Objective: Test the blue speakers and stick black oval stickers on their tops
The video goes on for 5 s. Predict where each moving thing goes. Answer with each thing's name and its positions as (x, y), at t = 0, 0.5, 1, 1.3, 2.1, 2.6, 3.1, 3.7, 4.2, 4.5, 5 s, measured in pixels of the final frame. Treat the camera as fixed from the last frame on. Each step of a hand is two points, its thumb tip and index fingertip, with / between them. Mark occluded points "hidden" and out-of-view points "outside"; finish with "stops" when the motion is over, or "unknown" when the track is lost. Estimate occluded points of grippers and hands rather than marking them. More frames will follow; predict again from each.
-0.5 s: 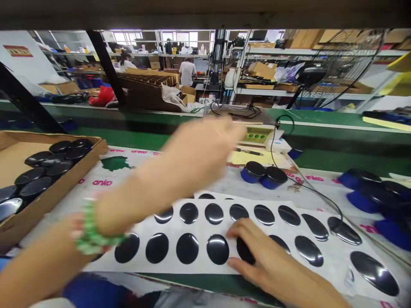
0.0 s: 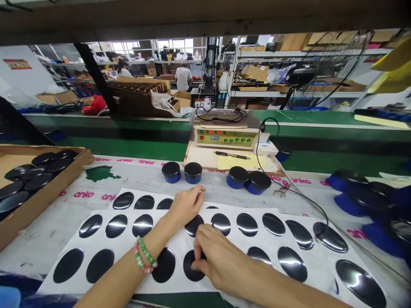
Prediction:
blue speaker with black top: (237, 177) (237, 177) (238, 184) (240, 193) (250, 228) (242, 228) (246, 228) (241, 231) stops
white sheet of black oval stickers: (193, 246) (198, 235) (204, 238) stops
black oval sticker: (194, 265) (237, 255) (301, 219) (342, 196) (282, 192) (269, 195) (268, 194) (271, 216) (247, 228) stops
left hand: (202, 193)/(204, 192) (209, 194)/(212, 189) (243, 194)/(245, 174) (254, 194)/(254, 170) (236, 234)/(252, 221) (233, 243)/(246, 205) (227, 234)/(251, 216) (241, 253)/(247, 216) (238, 251)/(247, 215) (238, 251)/(246, 216) (238, 252)/(244, 215)
right hand: (200, 266)/(198, 258) (250, 254)/(252, 260) unknown

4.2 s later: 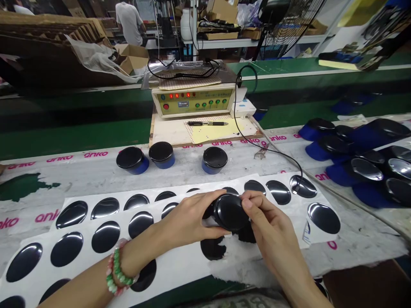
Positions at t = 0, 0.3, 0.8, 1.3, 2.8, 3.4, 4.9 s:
blue speaker with black top: (223, 212) (223, 212) (224, 212) (227, 214) (86, 118) stops
blue speaker with black top: (214, 160) (214, 160) (214, 160) (214, 160) (217, 172) (215, 176) (231, 211)
black oval sticker: (232, 211) (230, 211) (230, 211) (233, 214) (81, 113) stops
black oval sticker: (213, 246) (213, 246) (213, 246) (213, 246) (212, 241) (212, 247) (237, 210)
left hand: (225, 232)/(231, 193) (225, 231)/(229, 193) (225, 231)/(227, 192) (225, 233)/(226, 194) (213, 187)/(221, 169) (216, 189)/(219, 169) (237, 233)/(237, 191)
right hand: (245, 200)/(246, 214) (243, 201)/(245, 214) (241, 203)/(245, 216) (236, 199)/(256, 206) (211, 248)/(208, 231) (216, 248)/(214, 241) (249, 197)/(255, 214)

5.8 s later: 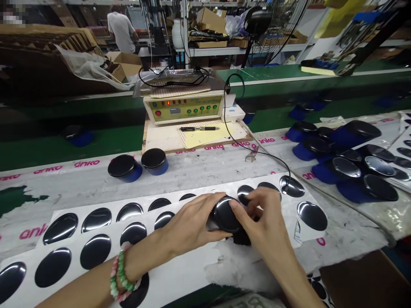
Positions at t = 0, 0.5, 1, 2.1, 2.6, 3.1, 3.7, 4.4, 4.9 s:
blue speaker with black top: (154, 161) (154, 161) (154, 161) (155, 162) (216, 213) (218, 215) (217, 215) (217, 219) (156, 147)
blue speaker with black top: (224, 215) (137, 113) (102, 142) stops
white sheet of black oval stickers: (173, 261) (173, 261) (169, 247) (154, 223) stops
black oval sticker: (228, 214) (135, 108) (73, 140) stops
black oval sticker: (241, 237) (241, 237) (241, 237) (286, 222) (242, 217) (221, 215) (220, 214) (220, 219) (154, 143)
left hand: (229, 235)/(229, 196) (158, 130)/(156, 111) (197, 218)/(203, 193) (171, 171)/(168, 149) (231, 242)/(220, 194) (230, 239)/(220, 195) (230, 236)/(220, 195) (229, 234)/(221, 197) (171, 160)/(156, 137)
right hand: (241, 201)/(252, 200) (236, 252)/(227, 224) (236, 240)/(220, 218) (292, 226)/(296, 221) (251, 202)/(253, 215) (233, 200)/(237, 214) (232, 202)/(237, 215) (227, 203)/(239, 197) (244, 198)/(236, 198)

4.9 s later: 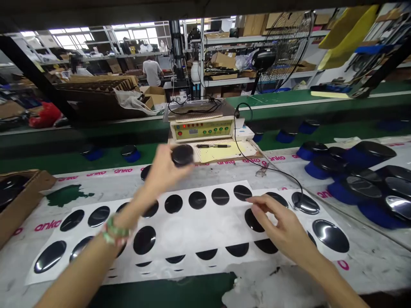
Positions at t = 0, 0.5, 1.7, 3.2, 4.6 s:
blue speaker with black top: (182, 157) (137, 146) stops
blue speaker with black top: (146, 173) (157, 173) (223, 206) (221, 207) hidden
black oval sticker: (182, 153) (137, 144) stops
black oval sticker: (254, 220) (257, 221) hidden (219, 200) hidden
left hand: (191, 168)/(181, 150) (169, 177)/(163, 159) (233, 224)/(226, 190) (235, 230)/(227, 196) (166, 127)/(158, 120)
right hand: (253, 204)/(246, 205) (260, 227)/(244, 219) unknown

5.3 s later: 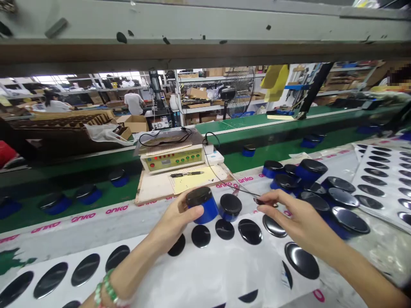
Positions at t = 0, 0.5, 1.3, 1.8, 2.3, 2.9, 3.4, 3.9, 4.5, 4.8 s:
blue speaker with black top: (202, 205) (181, 218) (194, 224) (190, 228) (177, 209) (168, 205) stops
blue speaker with black top: (230, 208) (230, 208) (230, 208) (230, 208) (230, 208) (214, 215) (192, 216) (196, 215) (212, 222) (203, 218)
black test cable with plug: (222, 181) (202, 178) (193, 183) (198, 182) (234, 175) (220, 184) (203, 184) (204, 181) (195, 180) (196, 180)
left hand: (205, 203)/(204, 188) (183, 221)/(187, 192) (200, 244)/(218, 244) (191, 242)/(206, 216) (196, 213)/(193, 187) (200, 194)/(217, 196) (185, 196)/(198, 197) (218, 247)/(196, 190) (209, 241)/(225, 241) (200, 230)/(214, 236)
right hand: (257, 207)/(255, 205) (216, 212)/(209, 216) (219, 227)/(207, 225) (216, 229)/(206, 228) (287, 198)/(277, 188) (248, 219)/(236, 213) (223, 212)/(211, 213) (223, 213)/(211, 214) (224, 226)/(212, 226) (220, 228)/(211, 225)

